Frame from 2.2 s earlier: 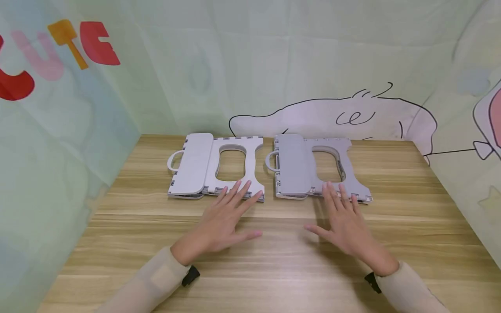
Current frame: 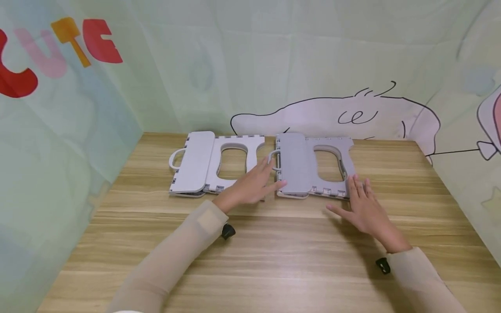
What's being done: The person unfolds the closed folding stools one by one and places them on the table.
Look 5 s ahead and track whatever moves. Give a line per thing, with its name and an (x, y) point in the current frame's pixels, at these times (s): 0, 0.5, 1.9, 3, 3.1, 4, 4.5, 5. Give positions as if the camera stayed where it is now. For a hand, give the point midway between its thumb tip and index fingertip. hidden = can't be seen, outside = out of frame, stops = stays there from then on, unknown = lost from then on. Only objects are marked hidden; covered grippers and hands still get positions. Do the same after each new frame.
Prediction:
gray plastic folding stool: (315, 166) (315, 166) (316, 166) (318, 161) (318, 160) (327, 155) (334, 152) (341, 148)
left hand: (270, 169) (267, 162) (270, 165) (269, 154) (270, 153) (285, 136) (296, 123) (314, 121)

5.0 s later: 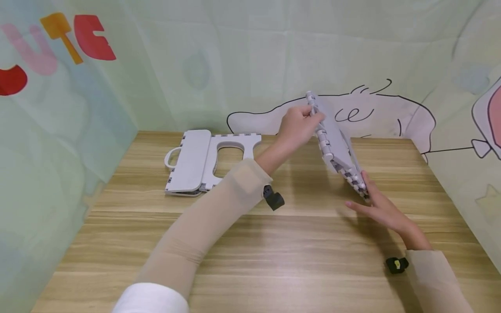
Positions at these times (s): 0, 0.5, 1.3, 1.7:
gray plastic folding stool: (337, 146) (343, 144) (352, 142) (358, 141)
left hand: (311, 119) (322, 113) (332, 108) (347, 106)

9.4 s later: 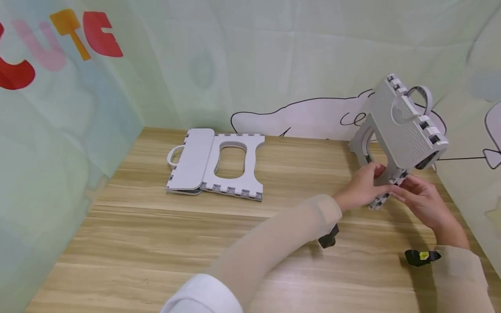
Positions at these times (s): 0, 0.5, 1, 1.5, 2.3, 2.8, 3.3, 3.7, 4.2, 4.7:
gray plastic folding stool: (398, 141) (398, 140) (398, 140) (397, 140) (394, 140) (393, 141) (390, 141) (389, 141) (385, 142) (382, 142)
left hand: (377, 177) (378, 177) (378, 177) (375, 177) (368, 177) (365, 176) (361, 176) (359, 175) (354, 176) (350, 175)

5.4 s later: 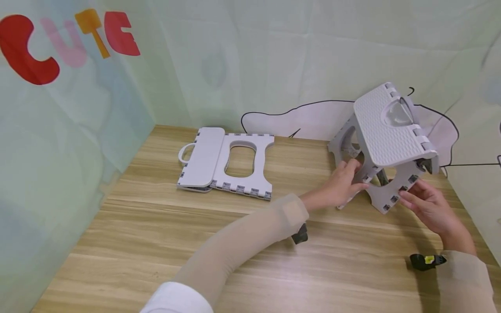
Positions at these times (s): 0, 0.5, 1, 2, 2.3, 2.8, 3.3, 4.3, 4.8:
gray plastic folding stool: (386, 146) (384, 146) (381, 147) (378, 148) (376, 149) stops
left hand: (353, 176) (350, 177) (347, 177) (341, 177) (338, 177) (335, 177) (331, 179) (331, 172) (324, 146)
right hand: (389, 185) (389, 186) (388, 186) (387, 186) (386, 186) (384, 186) (383, 188) (396, 181) (410, 164)

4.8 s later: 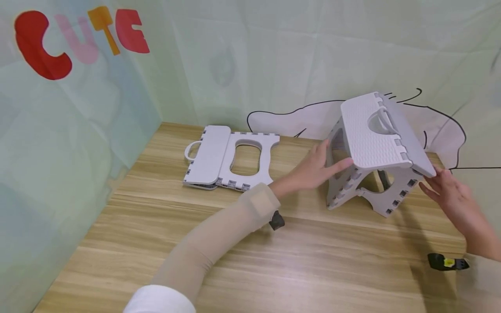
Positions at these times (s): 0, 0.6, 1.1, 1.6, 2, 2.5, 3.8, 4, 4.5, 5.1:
left hand: (330, 146) (358, 126) (366, 123) (368, 123) (368, 125) stops
right hand: (415, 166) (418, 134) (392, 123) (388, 123) (389, 125) (389, 125) (386, 127) (385, 127) (383, 129) (380, 130)

